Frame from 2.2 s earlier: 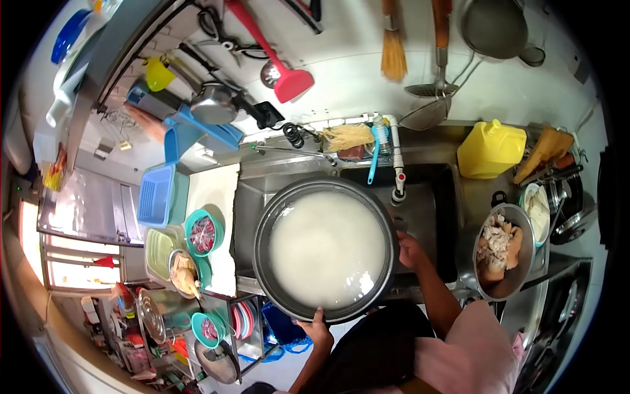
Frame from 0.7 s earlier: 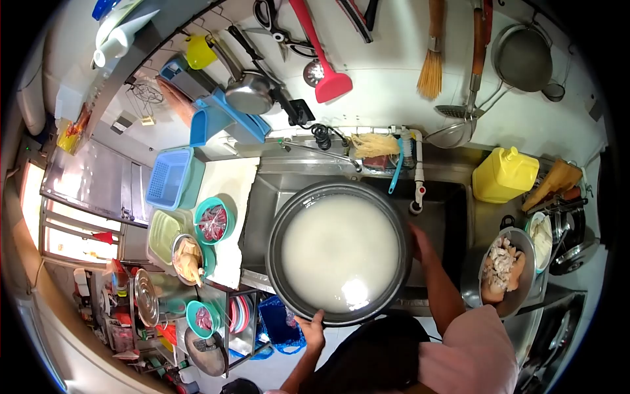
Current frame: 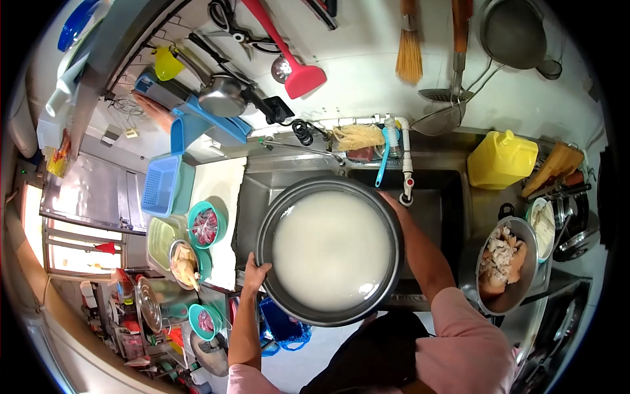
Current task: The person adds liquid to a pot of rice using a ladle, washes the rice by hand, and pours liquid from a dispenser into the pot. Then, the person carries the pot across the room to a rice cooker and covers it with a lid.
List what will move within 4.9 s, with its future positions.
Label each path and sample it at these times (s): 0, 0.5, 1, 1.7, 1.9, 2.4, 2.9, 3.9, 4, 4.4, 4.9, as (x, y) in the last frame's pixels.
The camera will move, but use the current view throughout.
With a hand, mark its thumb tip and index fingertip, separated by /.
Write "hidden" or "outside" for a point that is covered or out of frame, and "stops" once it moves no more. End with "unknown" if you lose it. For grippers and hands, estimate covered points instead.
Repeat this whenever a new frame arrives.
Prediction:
light brown wiping cloth: hidden (431, 248) (449, 229) (457, 214) (451, 210) (438, 201) (430, 196) hidden hidden hidden hidden
left hand: (269, 265)/(265, 256) (268, 257)/(267, 255) (271, 258)/(269, 252) (281, 289)/(270, 288) (304, 305)/(295, 300) (293, 298)/(284, 290) (271, 269)/(268, 258) (300, 304)/(282, 292) (293, 299)/(279, 286) (274, 268)/(268, 253) (289, 294)/(268, 288)
right hand: (381, 198)/(369, 196) (391, 245)/(380, 252) (407, 226)/(397, 224) (393, 220)/(382, 217) (388, 226)/(374, 230) (385, 224)/(378, 216) (384, 213)/(373, 210) (387, 241)/(373, 246) (387, 224)/(372, 229) (386, 246)/(372, 253) (382, 229)/(369, 233)

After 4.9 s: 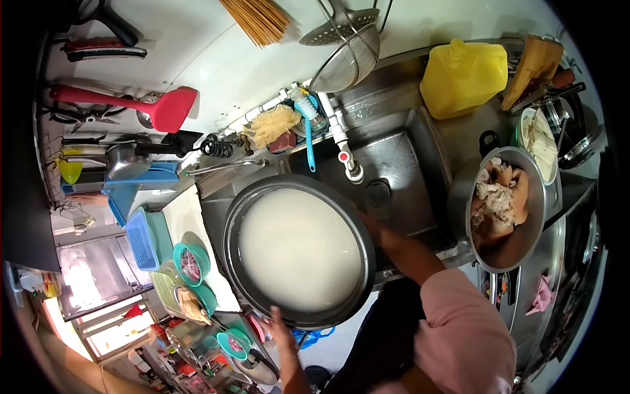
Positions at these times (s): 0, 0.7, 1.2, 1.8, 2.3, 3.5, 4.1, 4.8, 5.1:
large dark rice pot: (298, 251) (297, 253) (294, 253) (294, 246) (292, 238) (294, 253) (286, 259) stops
light brown wiping cloth: hidden hidden hidden (373, 255) (446, 269) (541, 274) stops
left hand: (275, 309)/(256, 308) (266, 305)/(255, 294) (246, 283)/(238, 274) (242, 282)/(228, 274) (243, 280)/(228, 269) (239, 285)/(228, 280) (234, 287)/(236, 284) (232, 304)/(228, 299) (312, 333)/(307, 329)
right hand: (345, 208)/(333, 218) (349, 224)/(339, 237) (339, 219)/(329, 218) (368, 257)/(363, 258) (458, 296)/(454, 293) (381, 266)/(378, 267) (331, 210)/(341, 221) (341, 212)/(350, 216) (381, 251)/(384, 247)

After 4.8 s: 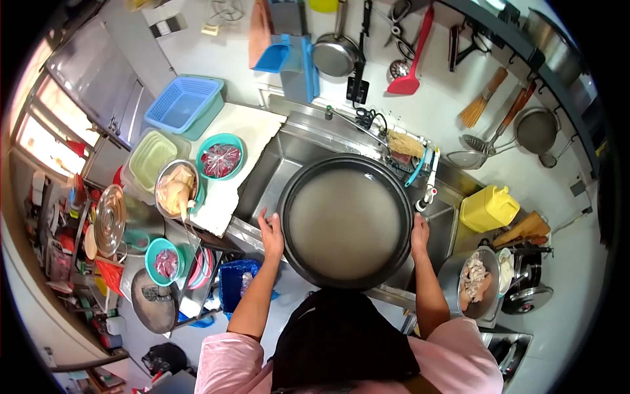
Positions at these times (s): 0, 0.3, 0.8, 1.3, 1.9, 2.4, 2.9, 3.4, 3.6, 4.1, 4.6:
left hand: (276, 215)/(264, 210) (273, 305)/(267, 300) (284, 360)/(283, 358) outside/(299, 393) outside outside outside outside outside outside outside
right hand: (419, 214)/(414, 222) (423, 250)/(419, 254) (390, 286)/(389, 284) (355, 337)/(352, 336) (331, 357)/(333, 360) outside outside unknown

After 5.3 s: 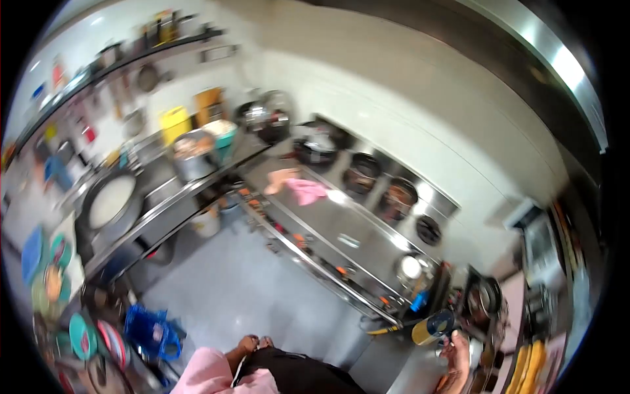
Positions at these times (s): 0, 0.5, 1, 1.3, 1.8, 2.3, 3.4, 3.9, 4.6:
oil dispenser with blue lid: (432, 328) (276, 221) (172, 164) (130, 160) (107, 161) (106, 155) (98, 167) (100, 154) (104, 158)
left hand: (261, 339)/(261, 340) (194, 347)/(199, 349) (196, 318)/(198, 322) (186, 312)/(189, 315) (149, 301)/(151, 301) (167, 304)/(168, 307) (162, 301)/(164, 302) (166, 305)/(168, 306) (157, 304)/(159, 304)
right hand: (457, 332)/(449, 338) (288, 208)/(290, 218) (177, 151)/(182, 158) (133, 143)/(137, 149) (98, 152)/(105, 152) (95, 154)/(101, 150) (86, 171)/(93, 166) (89, 155)/(95, 151) (102, 134)/(107, 142)

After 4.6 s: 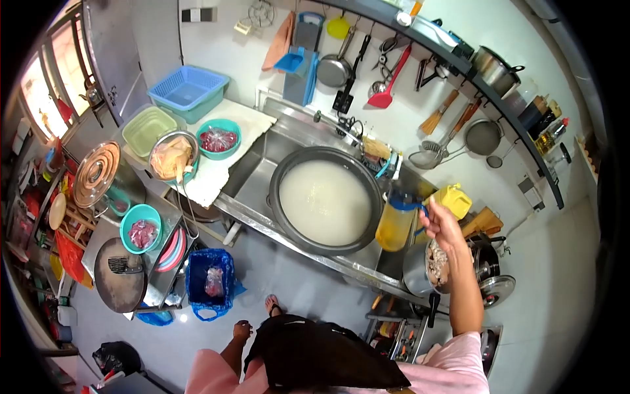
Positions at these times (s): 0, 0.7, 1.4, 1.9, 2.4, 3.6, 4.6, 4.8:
oil dispenser with blue lid: (397, 221) (361, 323) outside hidden hidden hidden hidden hidden
left hand: (249, 324)/(250, 321) outside outside outside outside outside (265, 379)/(264, 377) (263, 362)/(263, 359)
right hand: (433, 196)/(425, 214) (373, 322)/(373, 323) outside unknown

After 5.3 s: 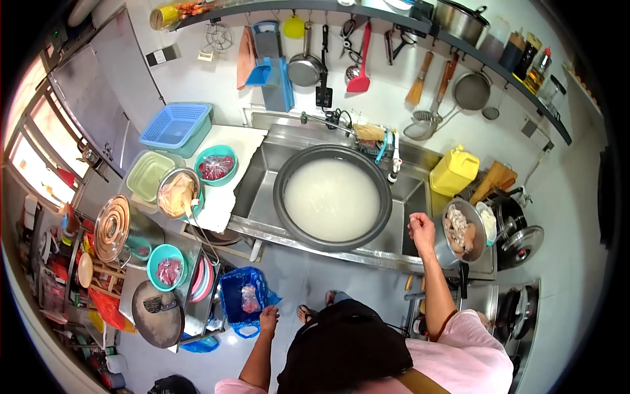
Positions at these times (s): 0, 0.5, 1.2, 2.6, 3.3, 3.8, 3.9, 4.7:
large dark rice pot: (332, 198) (332, 197) (330, 199) (291, 288) outside outside outside (97, 390)
left hand: (275, 307)/(276, 306) (280, 231)/(283, 232) (289, 212)/(291, 216) (251, 342)/(254, 339) outside outside outside unknown
right hand: (413, 218)/(411, 218) (383, 169)/(386, 169) (361, 153)/(366, 161) (310, 211)/(316, 213) (164, 357)/(170, 358) (99, 367)/(103, 368) (92, 368)/(96, 367) unknown

